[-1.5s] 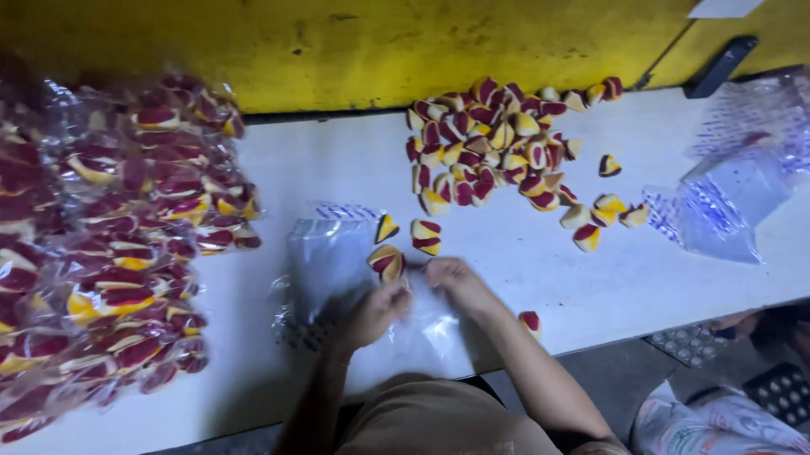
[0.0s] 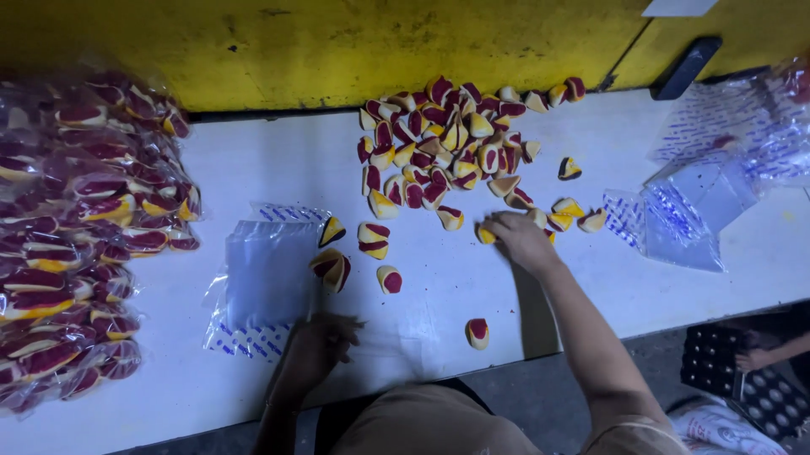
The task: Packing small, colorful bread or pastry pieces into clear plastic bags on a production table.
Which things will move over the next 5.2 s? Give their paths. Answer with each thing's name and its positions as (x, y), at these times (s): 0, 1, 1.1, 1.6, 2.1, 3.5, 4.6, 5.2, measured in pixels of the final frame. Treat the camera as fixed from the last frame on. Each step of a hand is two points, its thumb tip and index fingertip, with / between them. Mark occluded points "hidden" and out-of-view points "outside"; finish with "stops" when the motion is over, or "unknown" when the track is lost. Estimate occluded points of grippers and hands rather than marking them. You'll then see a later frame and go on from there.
clear plastic bag: (377, 346) (380, 311) (392, 315) (384, 331) (336, 352) (234, 352) (293, 361) (336, 348)
red and yellow pastry piece: (332, 269) (332, 269) (332, 269) (332, 269) (332, 269) (332, 269) (342, 271) (341, 251)
red and yellow pastry piece: (487, 231) hidden hidden (370, 345) (333, 373) (223, 373) (284, 386) (326, 370)
red and yellow pastry piece: hidden hidden hidden hidden (457, 241) (397, 282) (435, 256) (442, 249)
left hand: (347, 336)/(355, 346) (423, 279)/(403, 294) (432, 273)/(407, 263) (387, 319)/(385, 316) (341, 350)/(343, 349) (249, 335)/(245, 335) (284, 349)/(287, 351) (326, 328)/(329, 335)
right hand: (495, 235)/(483, 219) (383, 293)/(388, 268) (376, 306)/(378, 280) (386, 352)/(383, 336) (455, 224)/(462, 216) (403, 273)/(413, 265) (328, 299)/(326, 286) (440, 254)/(441, 231)

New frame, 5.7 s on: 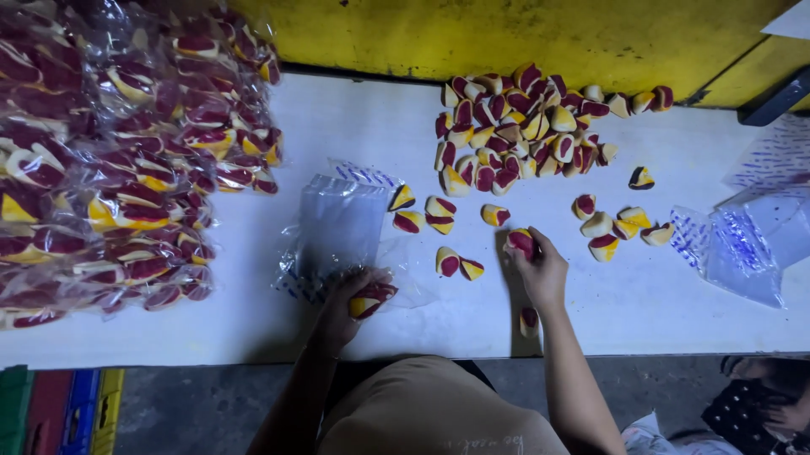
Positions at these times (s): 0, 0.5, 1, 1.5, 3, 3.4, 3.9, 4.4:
clear plastic bag: (373, 294) (408, 300) (343, 294) (364, 321) (370, 277) (297, 264) (242, 207) (238, 212)
red and yellow pastry piece: (440, 215) (440, 215) (441, 216) (488, 229) (368, 263) hidden hidden hidden
red and yellow pastry piece: (495, 215) (495, 215) (495, 215) (519, 209) hidden hidden hidden hidden
red and cream pastry piece: (447, 262) (447, 262) (447, 262) (447, 262) (353, 268) hidden hidden hidden
red and yellow pastry piece: (364, 305) (399, 318) (335, 307) (363, 340) (359, 295) (282, 286) hidden hidden
red and yellow pastry piece: (520, 243) (396, 276) (334, 268) hidden hidden hidden hidden hidden
left hand: (371, 270)/(377, 276) (414, 293)/(413, 269) (342, 278)/(342, 270) (362, 307)/(369, 295) (367, 260)/(356, 251) (277, 252)/(275, 247) (333, 277)/(330, 267) (346, 252)/(343, 252)
right hand: (508, 252)/(523, 230) (404, 286)/(411, 283) (436, 233)/(443, 216) (491, 229)/(493, 220) (371, 273)/(367, 260) (319, 245)/(349, 223) (235, 205)/(225, 179) (339, 267)/(327, 227)

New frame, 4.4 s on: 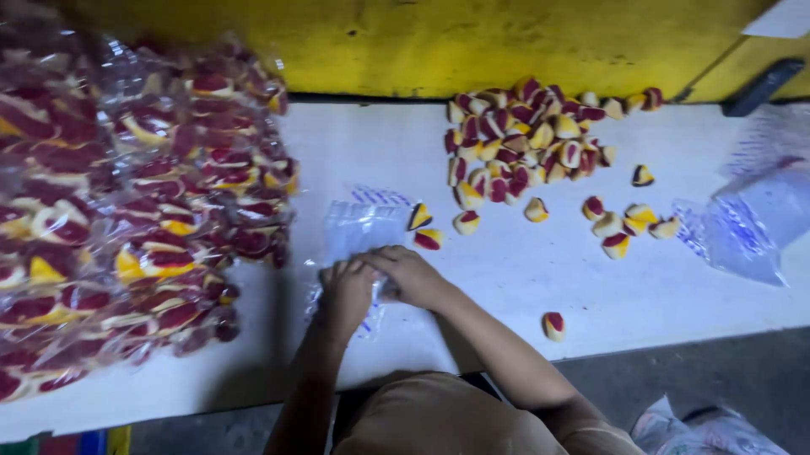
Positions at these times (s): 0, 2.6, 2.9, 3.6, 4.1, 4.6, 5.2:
clear plastic bag: (361, 272) hidden (466, 300) (455, 329) (472, 330) (488, 313) (466, 322)
heap of red and yellow pastries: (521, 139) (498, 170) (494, 176) (543, 190) (526, 210) stops
red and yellow pastry piece: hidden hidden hidden hidden hidden (512, 110) (503, 198)
right hand: (378, 293)/(363, 255) (532, 122)/(529, 106) (488, 68)/(484, 69) (368, 180)/(365, 164) (476, 125)/(486, 131) (519, 109)/(511, 99) (489, 318)/(476, 309)

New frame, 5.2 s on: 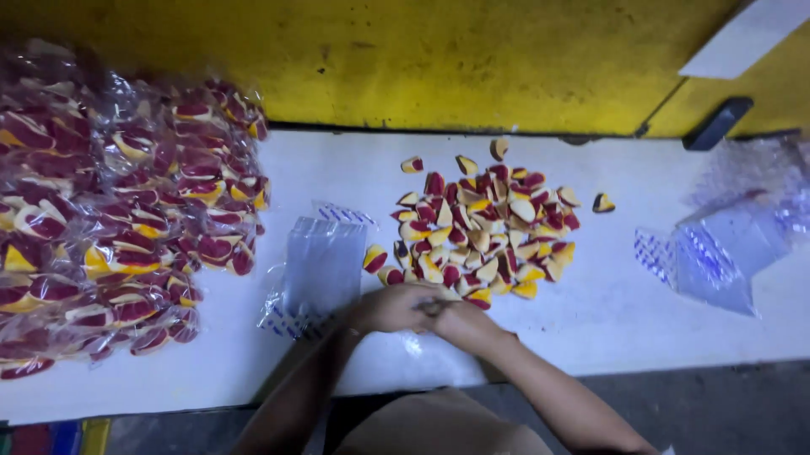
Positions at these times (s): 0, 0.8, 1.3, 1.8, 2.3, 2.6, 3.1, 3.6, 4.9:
clear plastic bag: (411, 335) (432, 372) (414, 362) (411, 360) (401, 347) (392, 330) (430, 330) (445, 332) (452, 317)
red and yellow pastry piece: (451, 216) (411, 381) (398, 373) (392, 374) (384, 361) (378, 342) (424, 342) (439, 348) (446, 337)
red and yellow pastry piece: hidden hidden hidden hidden (526, 247) (517, 260) (469, 323) (432, 319) (429, 308)
left hand: (410, 314)/(402, 299) (434, 362)/(431, 352) (424, 366)/(420, 352) (404, 369)/(408, 359) (394, 335)/(397, 336) (379, 315)/(379, 312) (435, 313)/(436, 310) (419, 313)/(440, 313) (454, 308)/(439, 292)
right hand: (430, 330)/(417, 320) (439, 394)/(435, 374) (532, 291)/(530, 271) (533, 295)/(525, 271) (528, 256)/(522, 240) (518, 268)/(514, 245) (463, 337)/(473, 314) (519, 300)/(517, 294) (512, 289)/(501, 274)

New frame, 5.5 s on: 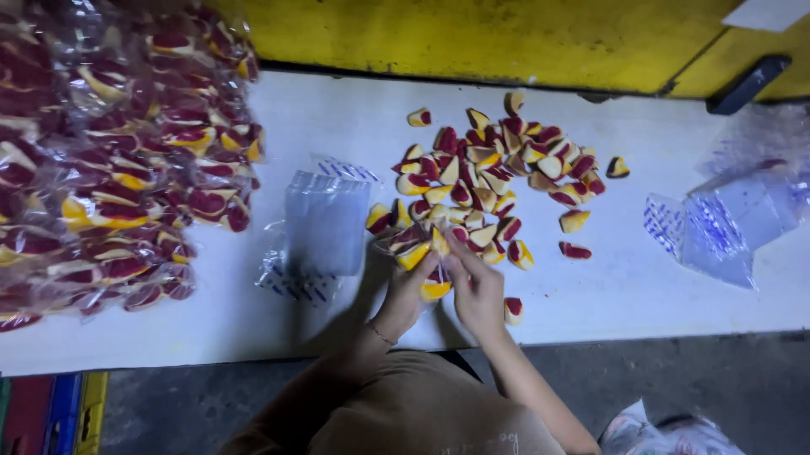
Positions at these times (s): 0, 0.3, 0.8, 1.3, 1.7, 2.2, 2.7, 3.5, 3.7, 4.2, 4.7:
clear plastic bag: (421, 262) (363, 262) (250, 281) (212, 240) (199, 242) (216, 243) (218, 235) (215, 244) stops
clear plastic bag: hidden hidden hidden hidden hidden hidden hidden (324, 248) (368, 269) (455, 314) (459, 305)
red and yellow pastry piece: (435, 286) (368, 293) (266, 301) hidden hidden hidden hidden hidden hidden hidden hidden
red and yellow pastry piece: (411, 254) (347, 260) (230, 290) hidden hidden hidden hidden hidden hidden hidden hidden
red and yellow pastry piece: (575, 250) (575, 250) (575, 250) (575, 250) (575, 250) (575, 250) (575, 250) (575, 250) (575, 250) (569, 243) (543, 226)
left hand: (446, 242)/(433, 231) (379, 261)/(376, 245) (248, 276)/(223, 245) (217, 263)/(213, 264) (214, 267)/(205, 259) (237, 274)/(198, 262) (229, 272)/(191, 266) (336, 249)/(329, 241) (361, 238)/(354, 240) (433, 281)/(439, 281) (426, 289)/(447, 284)
right hand: (446, 257)/(441, 234) (375, 275)/(375, 278) (287, 263)/(288, 267) (207, 261)/(207, 258) (197, 228)/(193, 221) (216, 237)/(221, 229) (255, 229)/(266, 221) (329, 239)/(321, 223) (371, 260)/(370, 270) (575, 262)/(562, 242) (547, 234)/(549, 220)

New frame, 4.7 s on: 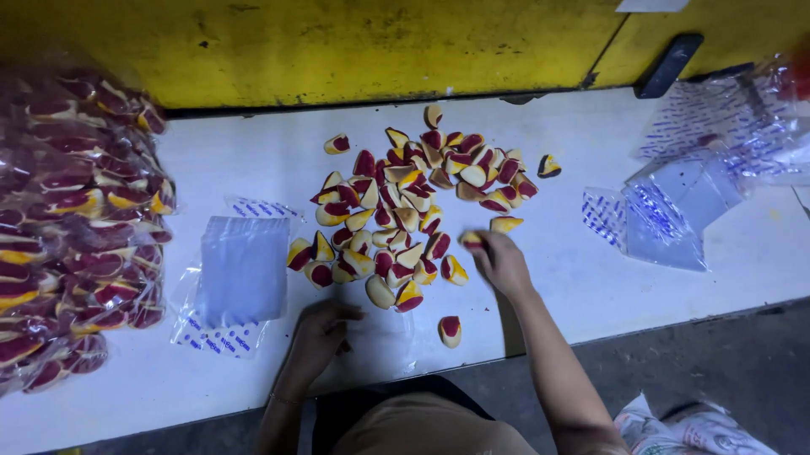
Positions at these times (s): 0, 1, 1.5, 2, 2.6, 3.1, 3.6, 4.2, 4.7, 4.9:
clear plastic bag: (377, 339) (388, 327) (366, 330) (348, 339) (336, 325) (362, 335) (301, 333) (345, 330) (336, 320) (333, 313)
red and yellow pastry piece: (472, 239) (405, 304) (357, 349) (330, 337) (323, 334) (361, 356) (295, 354) (342, 351) (335, 338) (334, 331)
red and yellow pastry piece: hidden hidden hidden (440, 232) (421, 249) (353, 310) (285, 319) (326, 316) (315, 307) (314, 300)
red and cream pastry piece: hidden hidden hidden hidden hidden hidden (419, 247) (429, 249) (435, 244) (443, 241)
left hand: (340, 326)/(362, 317) (398, 307)/(383, 296) (373, 327)/(375, 314) (323, 316)/(323, 321) (322, 301)/(330, 301) (360, 336)/(362, 308) (292, 324)/(302, 318) (335, 322)/(337, 311) (329, 309)/(326, 296) (326, 301)/(333, 295)
right hand: (472, 248)/(474, 233) (408, 298)/(423, 288) (361, 363)/(371, 339) (443, 247)/(440, 229) (414, 261)/(424, 237) (363, 319)/(368, 310) (429, 255)/(426, 241) (434, 253)/(436, 239) (431, 262)/(446, 233) (433, 253)/(458, 233)

